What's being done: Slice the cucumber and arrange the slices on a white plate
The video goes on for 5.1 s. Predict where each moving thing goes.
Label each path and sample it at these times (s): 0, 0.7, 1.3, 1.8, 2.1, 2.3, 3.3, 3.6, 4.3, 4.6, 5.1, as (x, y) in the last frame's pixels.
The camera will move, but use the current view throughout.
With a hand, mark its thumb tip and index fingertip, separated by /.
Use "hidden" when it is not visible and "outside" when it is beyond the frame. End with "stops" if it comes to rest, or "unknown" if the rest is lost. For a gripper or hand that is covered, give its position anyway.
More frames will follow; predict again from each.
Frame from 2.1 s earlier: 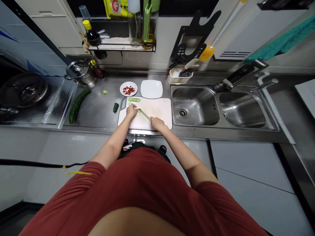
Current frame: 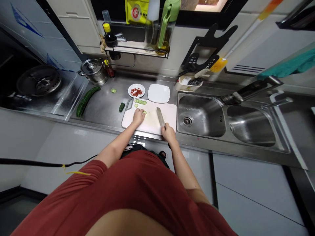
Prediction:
kitchen knife: (161, 121) (163, 119) (162, 118) (161, 118) (161, 117) (161, 117) (153, 122) (153, 122) stops
cucumber slice: (145, 112) (143, 111) (136, 107) hidden hidden hidden (136, 106) stops
cucumber slice: (145, 103) (145, 103) (145, 103) (145, 103) (145, 102) (145, 102) (145, 113) stops
left hand: (145, 113)/(145, 111) (143, 111)/(142, 111) (134, 107)/(136, 106) (143, 104)/(145, 100) (144, 103)/(145, 102) (144, 103)/(145, 102) (143, 112)/(143, 110) stops
right hand: (163, 127)/(164, 126) (164, 125)/(165, 125) (163, 125)/(164, 124) (163, 124)/(163, 124) (163, 125)/(164, 124) (163, 124)/(164, 124) (157, 129)/(157, 128) (157, 130)/(156, 129) (157, 130)/(156, 129) (157, 130)/(155, 128) (156, 129)/(154, 127)

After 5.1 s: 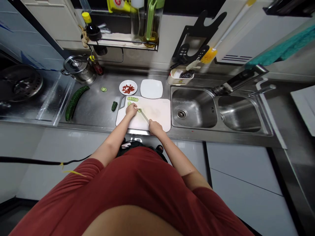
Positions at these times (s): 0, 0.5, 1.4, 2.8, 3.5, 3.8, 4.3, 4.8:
kitchen knife: (146, 118) (145, 117) (145, 117) (146, 118) (148, 121) (156, 116) stops
cucumber slice: (139, 110) (139, 110) (139, 110) (139, 110) (140, 110) (140, 110) (141, 110) (130, 107)
left hand: (138, 109)/(137, 107) (138, 109)/(137, 107) (138, 109)/(136, 107) (137, 108)/(137, 107) (139, 111)/(139, 108) (139, 111)/(139, 109) (139, 111)/(139, 110) (130, 108)/(130, 106)
right hand: (152, 126)/(149, 124) (152, 126)/(149, 123) (151, 125)/(149, 123) (152, 127)/(150, 125) (153, 129)/(153, 128) (158, 124)/(160, 121) stops

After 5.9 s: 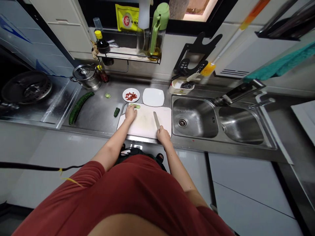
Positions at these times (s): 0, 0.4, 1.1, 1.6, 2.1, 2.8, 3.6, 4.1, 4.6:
kitchen knife: (157, 122) (157, 121) (157, 122) (156, 122) (150, 127) (148, 127) (150, 129) (148, 126) (148, 125)
cucumber slice: (138, 107) (139, 106) (137, 106) (144, 118) stops
left hand: (135, 110)/(136, 107) (138, 107)/(140, 105) (135, 109)/(136, 106) (141, 118)/(142, 115) stops
right hand: (159, 130)/(159, 129) (159, 130)/(159, 129) (159, 130)/(159, 129) (159, 130)/(158, 129) (153, 134)/(153, 133) (153, 135)/(152, 133) (154, 137)/(154, 136) (153, 135)/(152, 133) (153, 135)/(151, 132)

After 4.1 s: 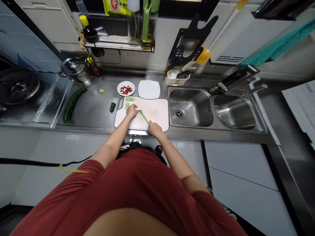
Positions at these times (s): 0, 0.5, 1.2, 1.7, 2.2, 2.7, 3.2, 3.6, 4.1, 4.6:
kitchen knife: (146, 119) (145, 118) (145, 119) (148, 121) (147, 120) (149, 117) (153, 115) (152, 115) stops
cucumber slice: (139, 112) (139, 112) (139, 112) (139, 112) (139, 112) (139, 112) (140, 112) (140, 112) (141, 113) (128, 110)
left hand: (138, 111)/(137, 108) (138, 111)/(137, 108) (138, 111)/(137, 108) (138, 111)/(137, 108) (138, 111)/(137, 108) (137, 110)/(138, 109) (140, 113)/(140, 110) (140, 113)/(140, 111) (140, 113)/(140, 113) (128, 109)/(127, 109)
right hand: (151, 127)/(149, 126) (151, 127)/(149, 125) (151, 128)/(149, 126) (153, 130)/(152, 128) (152, 128)/(150, 126) (153, 126)/(153, 125) (155, 124)/(156, 121) (154, 122)/(156, 120) (153, 122)/(155, 121) (153, 122)/(154, 122)

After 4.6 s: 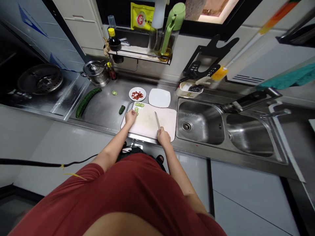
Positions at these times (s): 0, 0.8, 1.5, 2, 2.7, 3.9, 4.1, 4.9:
kitchen knife: (158, 122) (158, 122) (158, 122) (155, 124) (153, 126) stops
cucumber slice: (142, 106) (142, 106) (143, 106) (147, 116) stops
left hand: (136, 114)/(136, 113) (138, 109)/(139, 106) (143, 106)/(143, 105) (145, 116)/(146, 114) stops

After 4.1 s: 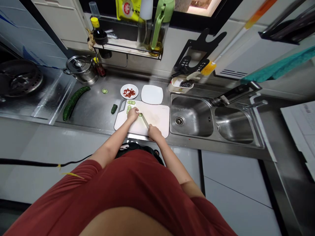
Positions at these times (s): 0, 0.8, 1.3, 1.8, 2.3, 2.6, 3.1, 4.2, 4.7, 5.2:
kitchen knife: (146, 122) (146, 123) (145, 122) (146, 124) (146, 123) (146, 121) (146, 122) (147, 125) (157, 121) (154, 119)
right hand: (150, 130)/(149, 129) (150, 131)/(149, 129) (149, 130)/(148, 129) (151, 132)/(150, 131) (150, 132)/(150, 131) (150, 130)/(149, 128) (150, 130)/(149, 128) (151, 134)/(151, 133) (159, 128)/(159, 125) (155, 127)/(157, 124)

